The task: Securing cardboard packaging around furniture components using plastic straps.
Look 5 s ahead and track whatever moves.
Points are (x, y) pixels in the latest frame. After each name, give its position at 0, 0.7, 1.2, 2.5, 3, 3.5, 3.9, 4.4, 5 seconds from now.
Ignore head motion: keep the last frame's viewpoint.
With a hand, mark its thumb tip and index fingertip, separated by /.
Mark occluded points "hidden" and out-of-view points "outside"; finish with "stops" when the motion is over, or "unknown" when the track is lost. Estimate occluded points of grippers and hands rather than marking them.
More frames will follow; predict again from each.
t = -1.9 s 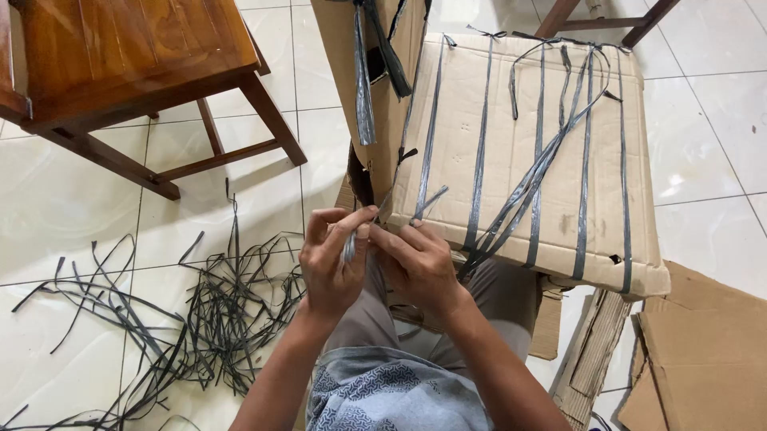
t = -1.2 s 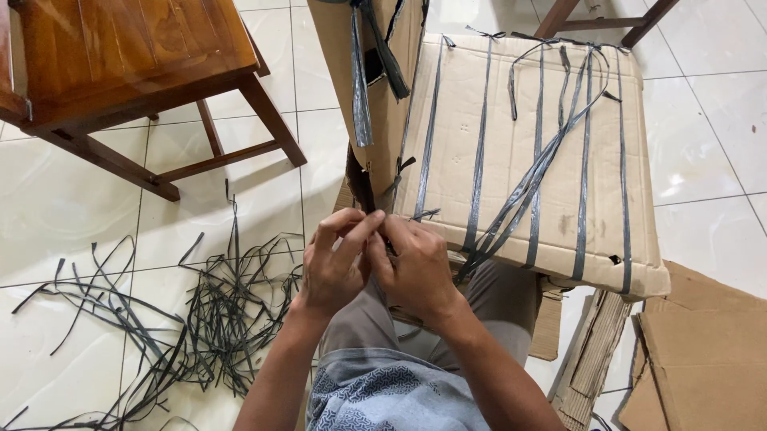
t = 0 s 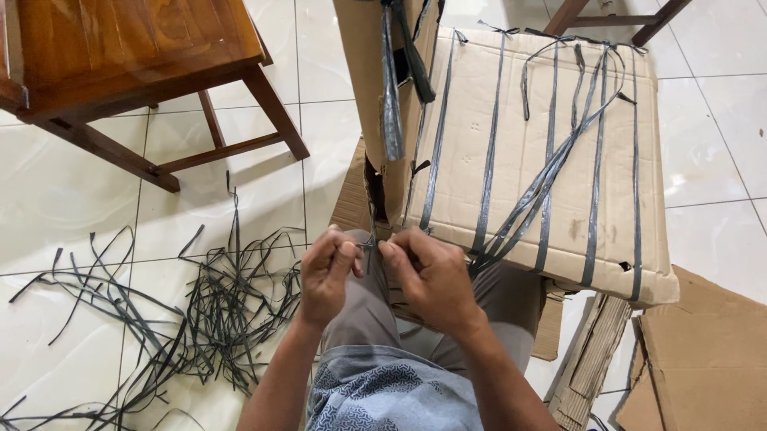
dark gray plastic strap: (372, 243) (382, 196) (392, 198) (392, 180) (386, 185) (383, 183) (383, 183) (382, 184) (393, 200)
left hand: (351, 241)/(363, 259) (290, 185)/(309, 195) (300, 136)/(320, 158) (278, 151)/(303, 166) (389, 198)/(369, 180) (357, 183)/(361, 183) (361, 191)/(362, 178) (384, 200)/(378, 193) (390, 198)/(396, 194)
right hand: (389, 245)/(390, 257) (437, 203)/(440, 210) (465, 181)/(460, 209) (480, 133)/(486, 172) (488, 146)/(485, 185) (500, 123)/(496, 164) (491, 158)/(492, 151) (413, 190)/(416, 165) (403, 215)/(394, 215)

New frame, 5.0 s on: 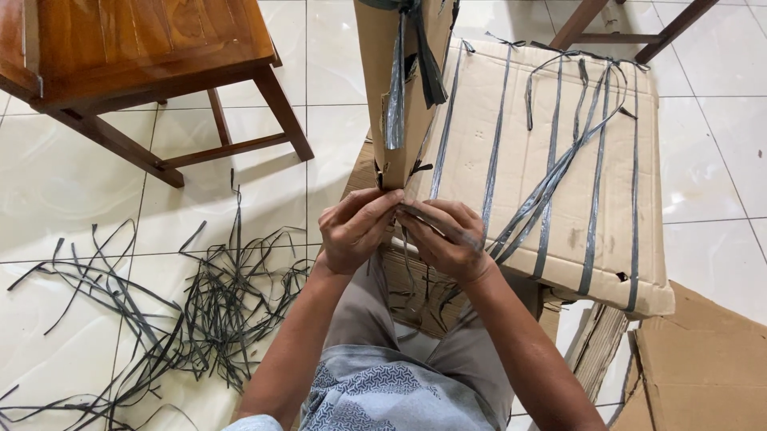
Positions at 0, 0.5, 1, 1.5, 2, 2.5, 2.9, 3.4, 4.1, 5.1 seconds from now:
dark gray plastic strap: (399, 201) (401, 198) (398, 195) (397, 195) (392, 200) (391, 201) (391, 195) (391, 196) (395, 193) (414, 177)
dark gray plastic strap: (541, 194) (541, 194) (541, 194) (541, 194) (541, 194) (541, 194) (541, 194) (541, 194) (541, 194) (578, 265)
left hand: (396, 199)/(402, 195) (389, 199)/(402, 200) (393, 203)/(392, 200) (385, 204)/(391, 199) (390, 205)/(386, 198) (378, 210)/(376, 208) (363, 207)/(363, 205) (367, 192)/(362, 218) (353, 203)/(357, 209) (487, 281)/(489, 277)
right hand: (408, 216)/(399, 216) (415, 213)/(403, 211) (407, 198)/(404, 194) (402, 205)/(397, 201) (393, 215)/(393, 216) (402, 209)/(403, 203) (424, 172)/(427, 173) (426, 174)/(433, 169) (447, 205)/(446, 197) (575, 239)/(587, 235)

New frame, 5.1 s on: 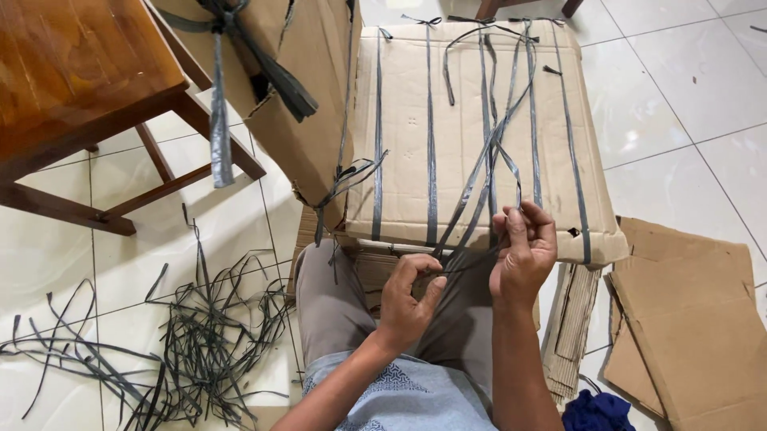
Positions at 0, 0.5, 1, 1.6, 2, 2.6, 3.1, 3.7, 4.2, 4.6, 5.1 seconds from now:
dark gray plastic strap: (503, 239) (542, 194) (468, 217) (478, 221) (499, 185) (425, 93) (378, 65) outside (359, 136) (328, 200) (299, 210)
left hand: (439, 271)/(440, 265) (458, 245)/(460, 216) (448, 231)/(450, 221) (416, 295)/(420, 285) (310, 251)/(310, 248) (248, 57)/(254, 68) (243, 37)/(249, 44) (216, 85)/(218, 89) (270, 180)/(259, 177) (295, 185)/(288, 183) (303, 190)/(302, 185)
right hand: (517, 209)/(527, 203) (539, 226)/(545, 213) (493, 225)/(483, 219) (502, 197)/(483, 202) (516, 171)/(497, 167) outside outside outside (374, 172)/(357, 158) (359, 212)/(335, 182) (332, 224)/(316, 217)

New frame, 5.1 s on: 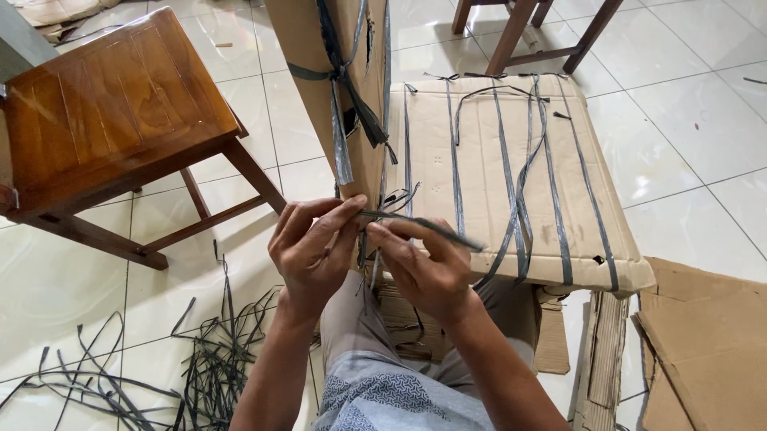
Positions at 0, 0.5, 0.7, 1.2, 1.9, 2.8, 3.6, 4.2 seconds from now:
dark gray plastic strap: (369, 215) (360, 212) (350, 212) (339, 221) (353, 239) (352, 214) (347, 202) (360, 197)
left hand: (359, 209)/(360, 203) (352, 213)/(358, 211) (350, 218)/(355, 220) (334, 221)/(334, 226) (353, 248)/(350, 241) (236, 191)/(259, 206) (207, 177)/(229, 192) (205, 181)/(229, 197)
right hand: (382, 237)/(371, 230) (378, 233)/(352, 223) (372, 225)/(350, 210) (357, 233)/(344, 225) (360, 239)/(361, 238) (398, 206)/(397, 206) (406, 185)/(405, 190) (409, 190)/(401, 196)

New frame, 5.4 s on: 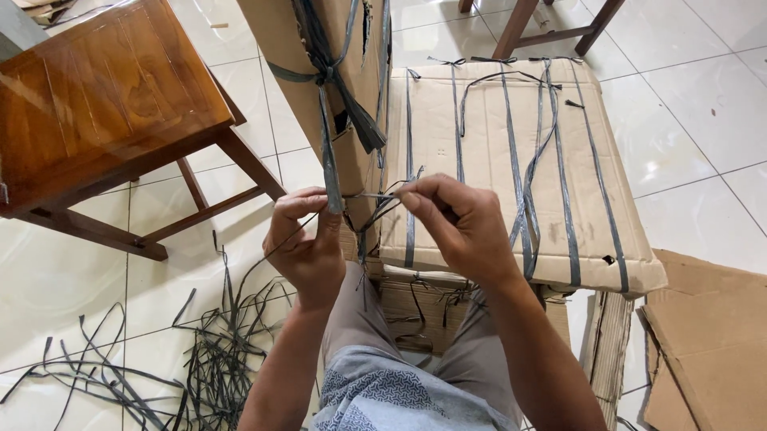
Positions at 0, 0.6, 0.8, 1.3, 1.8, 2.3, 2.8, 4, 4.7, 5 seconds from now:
dark gray plastic strap: (352, 196) (354, 198) (355, 199) (355, 200) (356, 222) (356, 217) (354, 202) (357, 212) stops
left hand: (344, 193)/(331, 202) (341, 199)/(334, 213) (345, 204)/(336, 214) (335, 213)/(335, 217) (342, 213)/(342, 205) (342, 217)/(337, 208) (340, 221)/(334, 220) (332, 221)/(330, 223) (334, 229)/(332, 231) (337, 214)/(337, 227)
right hand: (407, 197)/(397, 193) (404, 205)/(392, 196) (413, 196)/(391, 186) (382, 207)/(366, 207) (369, 236)/(363, 247) (368, 220)/(354, 226) (370, 213)/(358, 210) (385, 200)/(385, 199) (389, 191)/(390, 189) (399, 188)/(399, 189)

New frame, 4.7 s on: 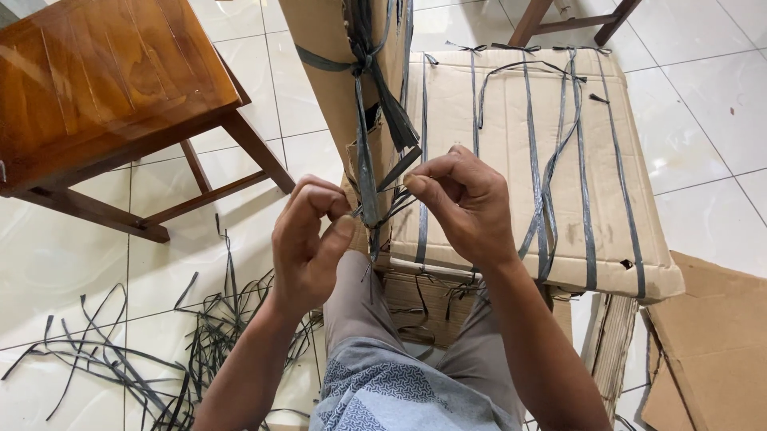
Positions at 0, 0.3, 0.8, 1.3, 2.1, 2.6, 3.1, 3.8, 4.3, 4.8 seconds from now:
dark gray plastic strap: (374, 195) (378, 192) (379, 192) (383, 197) (369, 178) stops
dark gray plastic strap: (546, 177) (546, 177) (546, 177) (546, 177) (546, 177) (546, 177) (546, 177) (526, 220) (565, 214) (541, 209)
curved dark gray plastic strap: (579, 113) (579, 113) (579, 113) (579, 113) (596, 117) (584, 143) (544, 174) (565, 144) stops
left hand: (351, 216)/(348, 218) (355, 200)/(353, 214) (418, 192)/(344, 131) (410, 191)/(358, 140) (418, 234)/(370, 191) (420, 294)/(409, 282) (468, 312)/(479, 315) (456, 306)/(470, 310) (486, 242)/(481, 238) (494, 196)/(500, 181)
right hand: (409, 178)/(410, 175) (420, 175)/(419, 176) (401, 216)/(392, 224) (424, 238)/(416, 242) (548, 215)/(564, 220) (571, 247)/(566, 250) (449, 336)/(444, 335) (516, 232)/(531, 237) (572, 231)/(561, 237) (539, 233)/(541, 236)

